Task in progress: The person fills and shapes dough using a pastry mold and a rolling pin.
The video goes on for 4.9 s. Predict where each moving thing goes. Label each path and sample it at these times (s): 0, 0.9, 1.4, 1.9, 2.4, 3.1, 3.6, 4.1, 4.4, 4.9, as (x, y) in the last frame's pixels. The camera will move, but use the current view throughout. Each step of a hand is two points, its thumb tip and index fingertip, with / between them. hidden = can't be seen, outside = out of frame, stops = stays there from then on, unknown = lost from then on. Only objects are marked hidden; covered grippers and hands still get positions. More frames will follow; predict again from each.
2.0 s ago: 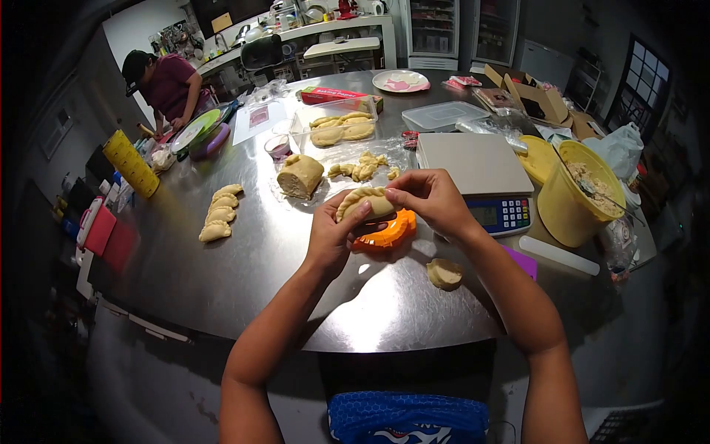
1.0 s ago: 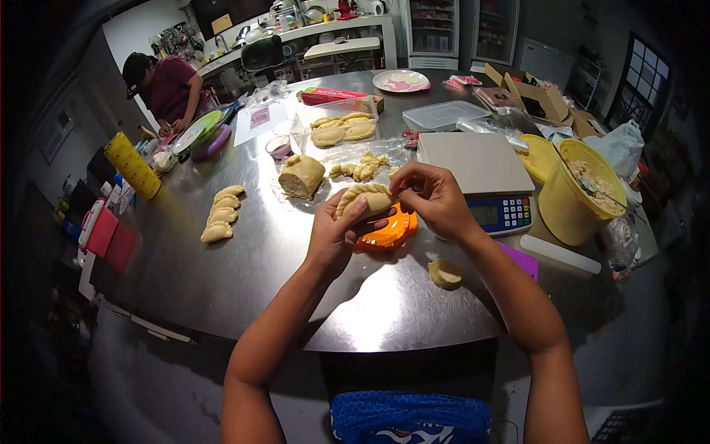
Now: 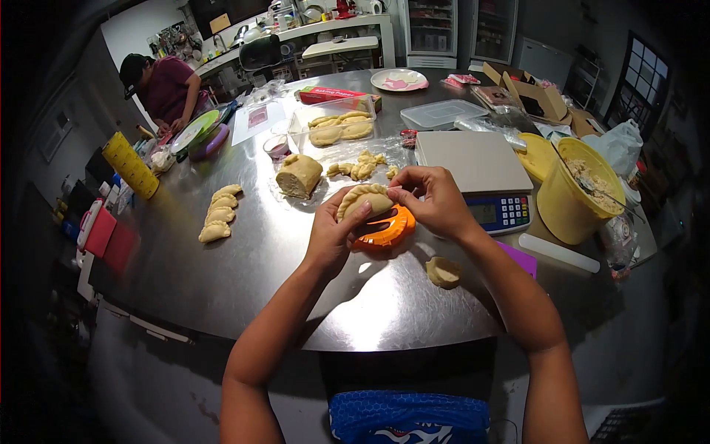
left hand: (366, 202)/(372, 190) (357, 194)/(369, 184) stops
right hand: (390, 192)/(391, 192) (393, 193)/(392, 190) (384, 191)/(383, 192) (389, 187)/(387, 188) (392, 192)/(393, 185) (384, 199)/(384, 186) (389, 208)/(387, 199) (383, 197)/(382, 195) stops

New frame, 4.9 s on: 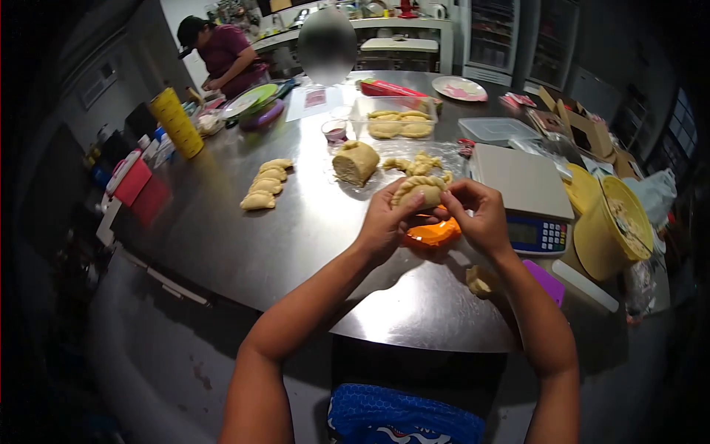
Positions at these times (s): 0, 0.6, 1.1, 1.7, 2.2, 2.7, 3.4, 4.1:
crimped empanada: (419, 193) (274, 193) (247, 211) stops
orange pastry mold: (433, 229) (433, 229) (433, 229) (433, 229) (449, 226) (537, 171) (524, 177) (524, 177)
small portion of dough: (479, 281) (479, 281) (479, 281) (479, 281) (479, 281) (494, 281) (517, 282) hidden
left hand: (422, 192)/(430, 183) (288, 197)/(288, 189) (255, 213)/(247, 208) (281, 182)/(266, 168) (427, 249)/(436, 195) (522, 198)/(525, 140) (474, 188)/(478, 135) (421, 209)/(426, 167)
right hand: (443, 196)/(444, 198) (433, 220)/(436, 210) (429, 229)/(431, 219) (446, 203)/(446, 194) (480, 242)/(477, 220) (479, 297)/(481, 270) (509, 286)/(519, 264) (469, 301)/(484, 312)

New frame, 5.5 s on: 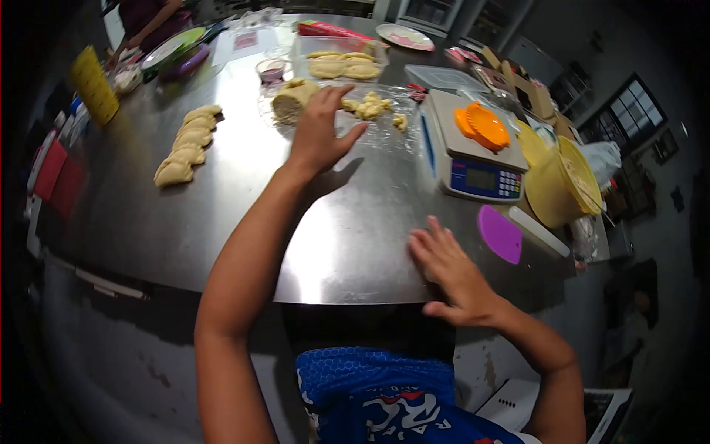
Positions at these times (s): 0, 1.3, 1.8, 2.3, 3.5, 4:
left hand: (365, 124)/(352, 87) (357, 117)/(345, 74) (348, 109)/(332, 68) (352, 113)/(339, 70) (360, 113)/(349, 74) (363, 114)/(353, 77)
right hand: (419, 299)/(415, 234) (344, 293)/(325, 270) (324, 170)/(352, 138) (390, 255)/(413, 197) (432, 188)/(390, 174) (392, 206)/(386, 171)

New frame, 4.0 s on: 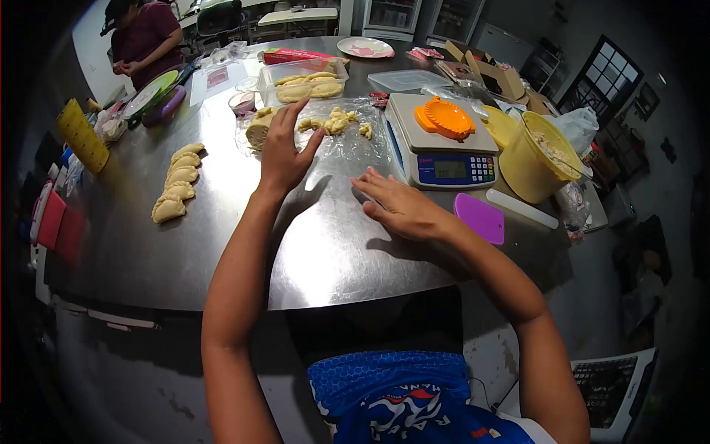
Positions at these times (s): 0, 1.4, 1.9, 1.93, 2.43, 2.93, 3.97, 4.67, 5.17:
small portion of dough: hidden (385, 213) hidden hidden hidden hidden (354, 234) (345, 232) (340, 231)
white rolling pin: (522, 209) (522, 209) (522, 209) (522, 209) (522, 209) (522, 209) (512, 193) (356, 231) (344, 210)
left hand: (322, 130)/(308, 99) (320, 131)/(306, 100) (363, 155)/(362, 121) (368, 161)/(371, 128) (395, 229)/(394, 190) (389, 230)/(395, 182) (349, 169)/(352, 167) (327, 216)/(314, 184) (321, 178)/(296, 150)
right hand: (359, 208)/(354, 178) (363, 220)/(358, 210) (309, 239)/(317, 208) (307, 241)/(316, 211) (299, 261)/(291, 212) (301, 256)/(300, 201) (537, 215)/(535, 197) (363, 217)/(355, 178) (347, 171)/(354, 149)

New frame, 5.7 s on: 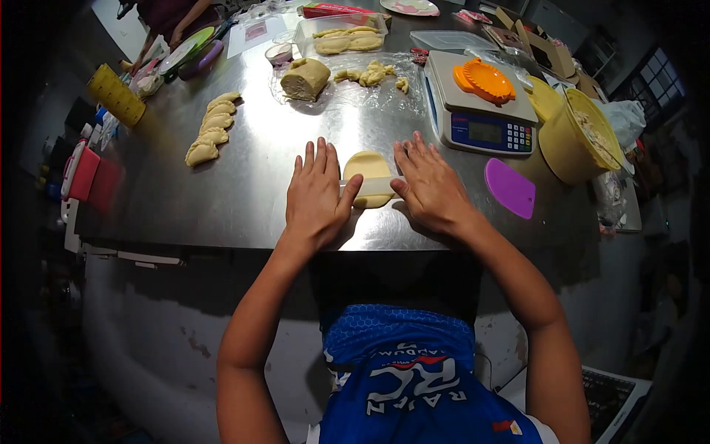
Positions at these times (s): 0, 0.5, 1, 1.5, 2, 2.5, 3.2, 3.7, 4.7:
white rolling pin: (375, 186) (375, 206) (371, 144) (367, 156) (371, 176) (372, 200) (376, 212) (379, 230) (375, 223)
left hand: (358, 176)/(327, 146) (361, 225)/(331, 175) (350, 121)/(339, 97) (350, 137)/(332, 110) (354, 181)/(326, 144) (381, 260)/(329, 187) (339, 202)/(327, 178) (345, 221)/(332, 191) (346, 219)/(331, 179)
right hand: (392, 181)/(404, 146) (412, 218)/(410, 194) (397, 156)/(401, 137) (379, 143)/(396, 112) (381, 207)/(405, 144) (391, 277)/(416, 188) (402, 224)/(410, 198) (404, 239)/(415, 211) (403, 234)/(412, 197)

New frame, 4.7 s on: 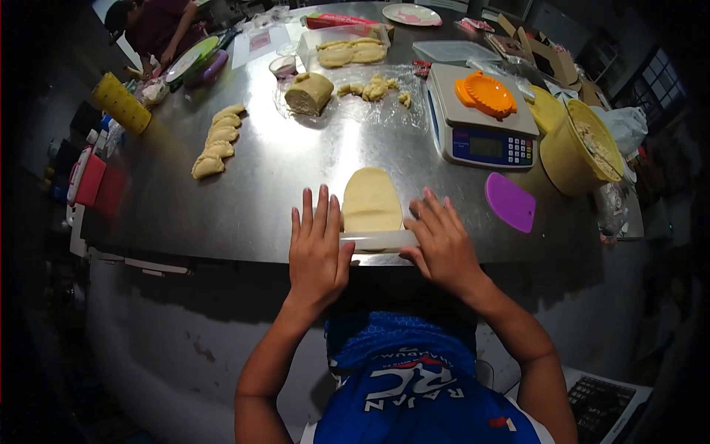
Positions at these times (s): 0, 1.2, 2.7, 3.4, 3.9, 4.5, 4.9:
small portion of dough: (372, 208) (372, 208) (368, 209) (395, 187) (372, 207) stops
white rolling pin: (377, 239) (373, 199) (499, 185) (507, 180) (377, 217) (374, 203) (372, 184)
left hand: (349, 236)/(334, 197) (343, 160)/(323, 136) (378, 178)/(368, 175) (361, 156)/(355, 145) (341, 190)/(330, 155) (352, 160)/(341, 125) (340, 127)/(332, 106)
right hand: (404, 250)/(413, 214) (394, 173)/(405, 144) (513, 231)/(507, 222) (516, 227)/(508, 218) (414, 227)/(416, 208) (397, 185)/(401, 149) (395, 154)/(399, 127)

